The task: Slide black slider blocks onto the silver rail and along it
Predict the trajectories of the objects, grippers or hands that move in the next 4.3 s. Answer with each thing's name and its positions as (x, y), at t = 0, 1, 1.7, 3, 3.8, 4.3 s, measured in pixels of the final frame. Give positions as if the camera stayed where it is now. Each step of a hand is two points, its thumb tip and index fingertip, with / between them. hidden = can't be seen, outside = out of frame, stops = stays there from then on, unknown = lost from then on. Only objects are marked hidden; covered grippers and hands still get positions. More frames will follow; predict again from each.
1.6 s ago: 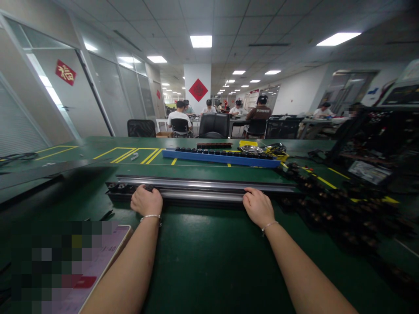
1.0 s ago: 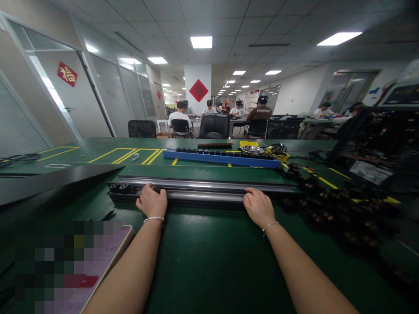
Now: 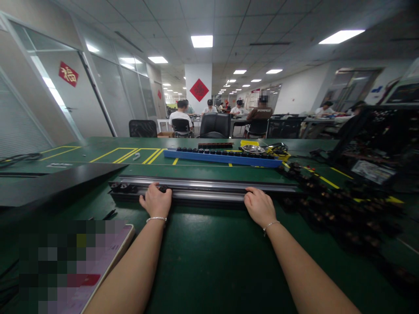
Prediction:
black slider block: (162, 188) (168, 188) (171, 189) (180, 190) (185, 192) (189, 191)
left hand: (167, 189)/(159, 184) (172, 190)/(165, 184) (174, 190)/(167, 184) (185, 192)/(178, 193) (191, 192)/(184, 193) (194, 193)/(187, 193)

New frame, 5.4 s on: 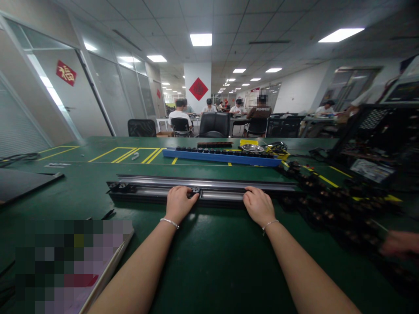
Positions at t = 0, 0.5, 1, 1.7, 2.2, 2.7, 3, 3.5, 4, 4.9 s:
black slider block: (195, 192) (197, 193) (200, 192) (204, 193) (208, 193) (211, 193) (214, 194) (218, 194) (221, 194) (226, 193)
left hand: (197, 194)/(192, 192) (198, 194)/(195, 192) (199, 195)/(198, 193) (202, 197)/(202, 194) (205, 201)/(207, 195) (208, 203)/(209, 195) (210, 205)/(211, 195) (213, 208)/(215, 196) (213, 210)/(218, 197) (215, 214)/(218, 195)
right hand: (246, 195)/(243, 199) (246, 195)/(243, 199) (246, 195)/(243, 199) (246, 195)/(243, 199) (246, 195)/(243, 198) (243, 195)/(240, 196) (228, 198)/(227, 194) (222, 198)/(224, 192) (222, 196)/(224, 191) (224, 194)/(226, 191)

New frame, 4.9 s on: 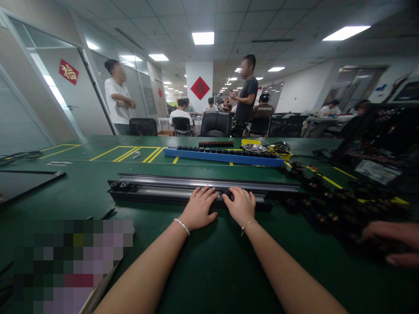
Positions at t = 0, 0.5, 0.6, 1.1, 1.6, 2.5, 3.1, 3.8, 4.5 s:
black slider block: (228, 194) (231, 194) (232, 194) (235, 195) (238, 195) (246, 195) (251, 195) (257, 195) (263, 195)
right hand: (225, 194)/(227, 191) (229, 195)/(231, 190) (229, 195)/(232, 190) (232, 195)/(235, 191) (235, 195)/(237, 193) (244, 195)/(246, 194) (248, 195)/(249, 195) (254, 196)/(256, 194) (260, 195)/(262, 195)

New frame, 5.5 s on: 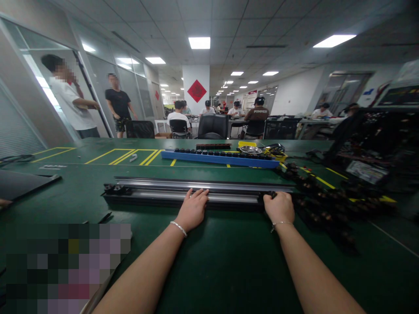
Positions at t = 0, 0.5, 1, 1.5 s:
left hand: (204, 205)/(210, 202) (200, 196)/(201, 191) (167, 187)/(156, 181) (137, 181)/(132, 178)
right hand: (269, 195)/(273, 196) (277, 207)/(284, 205) (286, 208)/(285, 209) (234, 204)/(234, 192)

